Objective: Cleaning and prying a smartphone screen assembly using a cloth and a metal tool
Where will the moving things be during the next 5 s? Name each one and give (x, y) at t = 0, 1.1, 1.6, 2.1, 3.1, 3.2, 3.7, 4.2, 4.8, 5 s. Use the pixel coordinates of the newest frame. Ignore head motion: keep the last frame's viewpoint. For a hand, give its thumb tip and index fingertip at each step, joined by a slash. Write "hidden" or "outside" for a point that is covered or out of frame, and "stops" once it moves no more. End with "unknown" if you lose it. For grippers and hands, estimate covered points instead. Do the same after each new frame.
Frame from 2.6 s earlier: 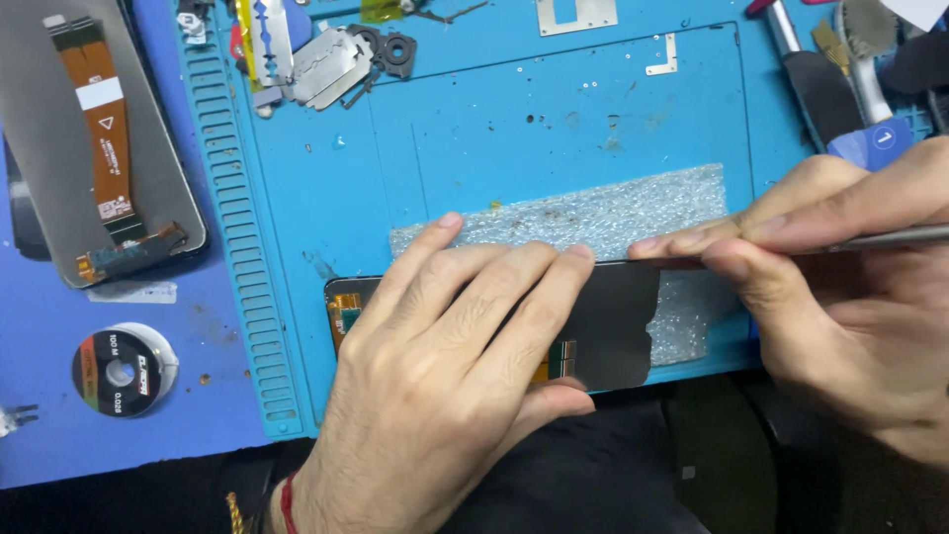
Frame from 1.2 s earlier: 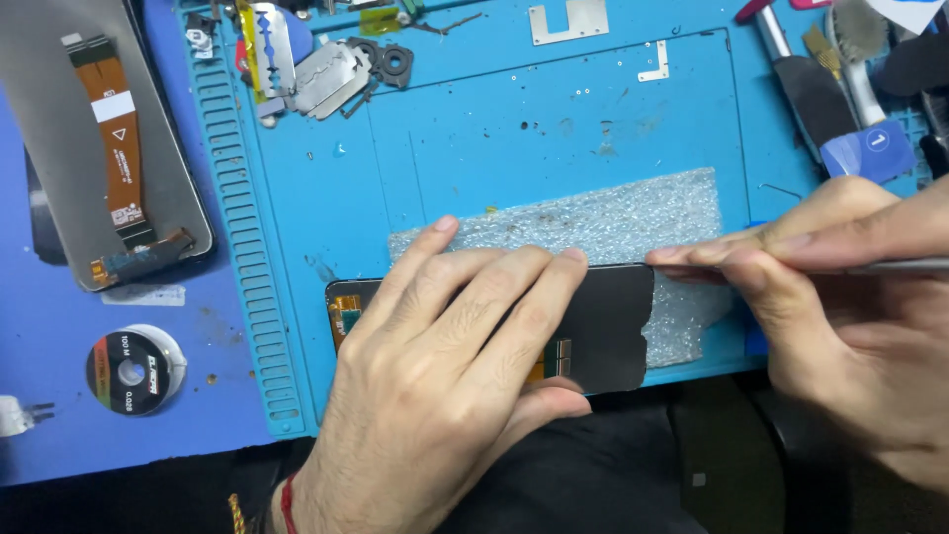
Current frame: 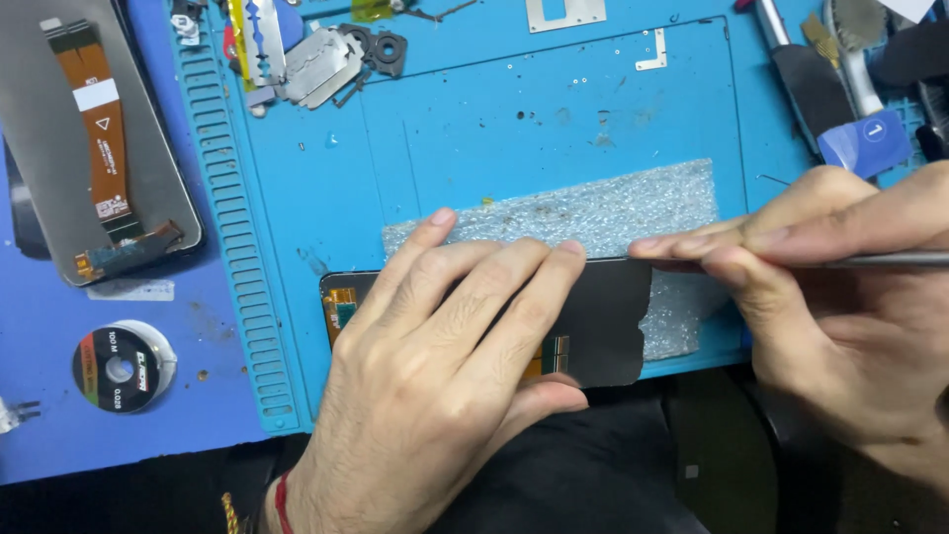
smartphone screen assembly with yellow-orange flex cable: (485, 329) (486, 331) (486, 331) (487, 331) (487, 334) (487, 335) (487, 336) (463, 351) (481, 349) (482, 350)
metal precision knife: (801, 261) (804, 262) (813, 264) (814, 267) (794, 263) (787, 263) (773, 265) (771, 292) (779, 354) (773, 368)
left hand: (591, 411)/(571, 257) (592, 409)/(570, 257) (589, 415)/(572, 260) (582, 422)/(569, 258) (572, 425)/(567, 259) (572, 425)/(563, 258) (571, 420)/(559, 258) (518, 359)/(522, 340) (591, 398)/(604, 383) (597, 376)/(598, 377)
right hand: (713, 237)/(705, 251) (713, 240)/(697, 257) (722, 240)/(725, 267) (722, 238)/(721, 260) (702, 239)/(686, 262) (704, 233)/(686, 256) (683, 249)/(677, 267) (709, 272)/(705, 300) (711, 364)/(723, 341) (700, 363)/(702, 353)

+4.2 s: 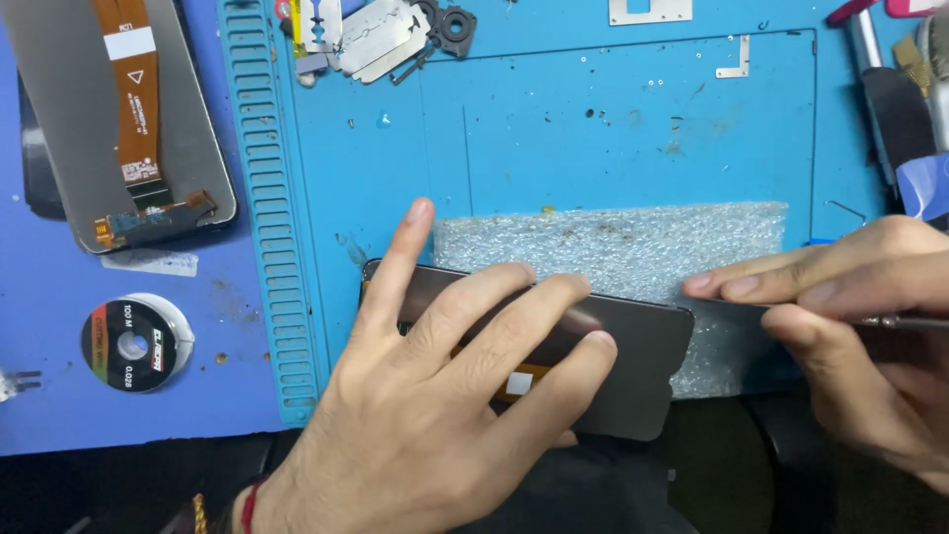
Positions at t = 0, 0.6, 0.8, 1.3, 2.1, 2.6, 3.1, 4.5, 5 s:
metal precision knife: (845, 317) (845, 382) (833, 396) (807, 371) (809, 374) (803, 354) (814, 331) (794, 346) (769, 332)
left hand: (580, 366)/(591, 347) (651, 413)/(664, 398) (654, 389)/(654, 390) (645, 397)/(648, 381) (631, 391)/(632, 380) (626, 400)/(642, 379) (622, 396)/(630, 380) (636, 398)/(642, 384) (631, 405)/(644, 378)
right hand: (778, 290)/(766, 318) (761, 384)/(786, 364) (749, 382)/(757, 372) (762, 357)/(700, 347) (758, 392)/(763, 361) (748, 335)/(696, 337) (730, 315)/(713, 327) (701, 306)/(703, 345) (672, 301)/(692, 346)

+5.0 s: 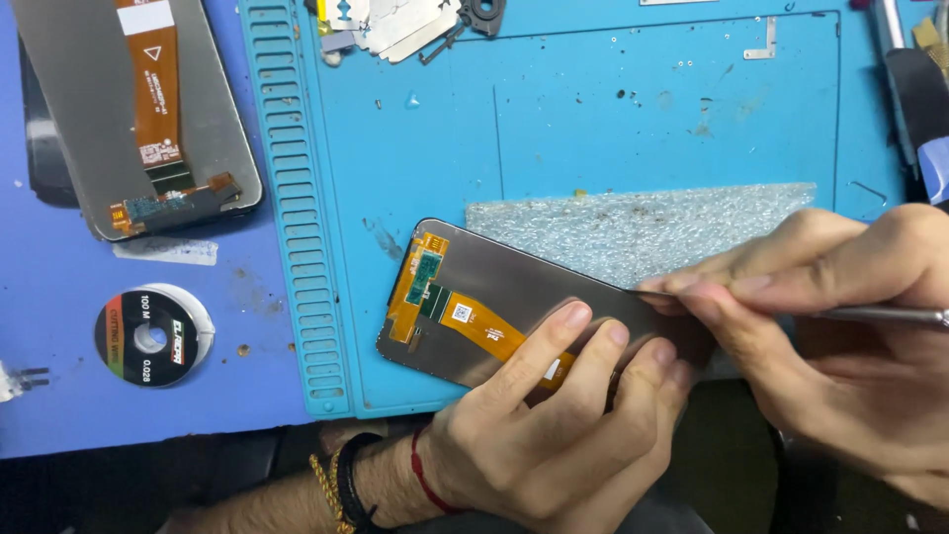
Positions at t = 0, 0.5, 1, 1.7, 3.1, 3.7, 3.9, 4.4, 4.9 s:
smartphone screen assembly with yellow-orange flex cable: (549, 343) (548, 338) (550, 344) (543, 344) (542, 335) (534, 335) (555, 349) (660, 380) (639, 377)
metal precision knife: (808, 310) (799, 298) (800, 308) (719, 293) (624, 196) (814, 233) (829, 203) (850, 244) (805, 330)
left hand: (676, 386)/(684, 359) (674, 378)/(680, 355) (668, 386)/(675, 356) (630, 421)/(649, 380) (621, 405)/(637, 377) (642, 372)/(639, 370) (689, 422)/(698, 414) (729, 426)/(745, 395) (639, 373)/(662, 359)
right hand: (707, 281)/(727, 327) (691, 272)/(688, 297) (693, 262)/(679, 298) (633, 272)/(687, 282) (514, 212)/(571, 197) (774, 224)/(711, 249) (791, 185)/(812, 181) (755, 226)/(788, 247) (714, 303)/(708, 324)

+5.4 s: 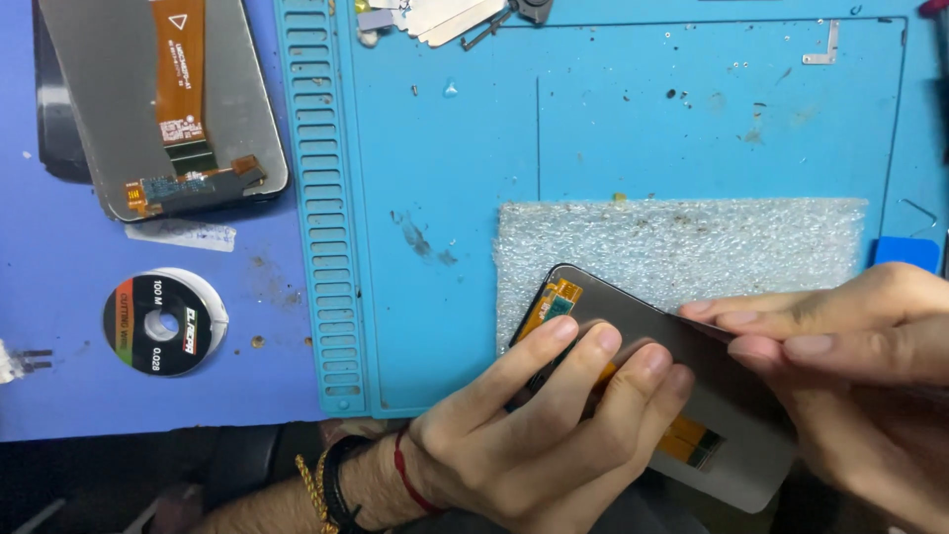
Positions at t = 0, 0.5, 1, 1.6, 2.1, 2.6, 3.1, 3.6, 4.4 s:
smartphone screen assembly with yellow-orange flex cable: (654, 389) (648, 385) (648, 390) (634, 398) (629, 399) (640, 403) (650, 496) (626, 460) (602, 463)
metal precision knife: (830, 366) (821, 368) (790, 314) (746, 303) (730, 284) (834, 282) (882, 266) (850, 348) (833, 370)
left hand: (668, 390)/(686, 370) (665, 380)/(683, 360) (654, 414)/(684, 369) (621, 438)/(663, 372) (624, 435)/(655, 375) (649, 418)/(662, 377) (642, 529)/(688, 484) (642, 447)/(666, 430) (625, 461)/(647, 426)
right hand: (785, 358)/(727, 336) (758, 371)/(725, 347) (689, 305)/(718, 322) (646, 268)/(678, 318) (640, 278)/(687, 292) (749, 255)/(710, 273) (771, 242)/(816, 257) (796, 319)/(791, 333) (775, 330)/(746, 363)

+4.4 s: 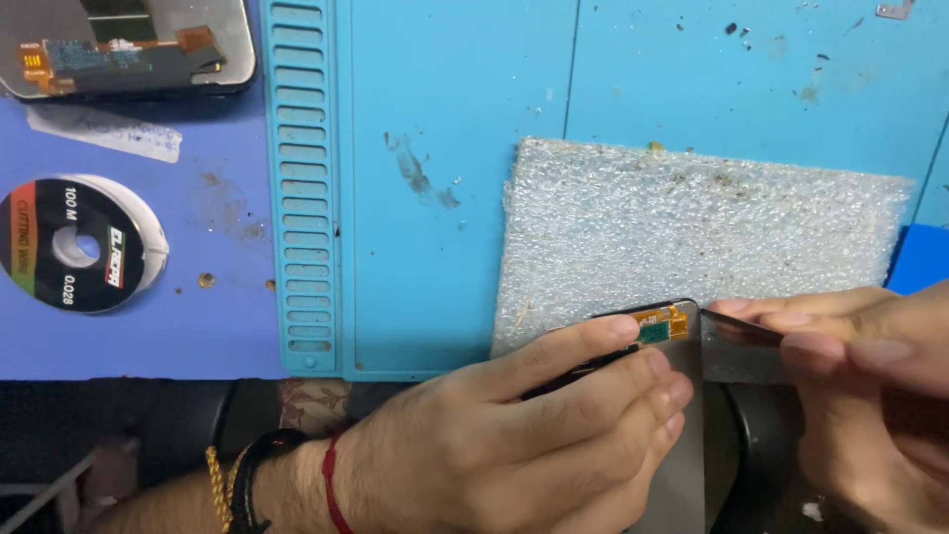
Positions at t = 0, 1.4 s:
metal precision knife: (867, 363) (872, 329)
left hand: (655, 450)/(678, 412) (642, 465)/(660, 436)
right hand: (812, 318)/(766, 351) (804, 295)/(785, 334)

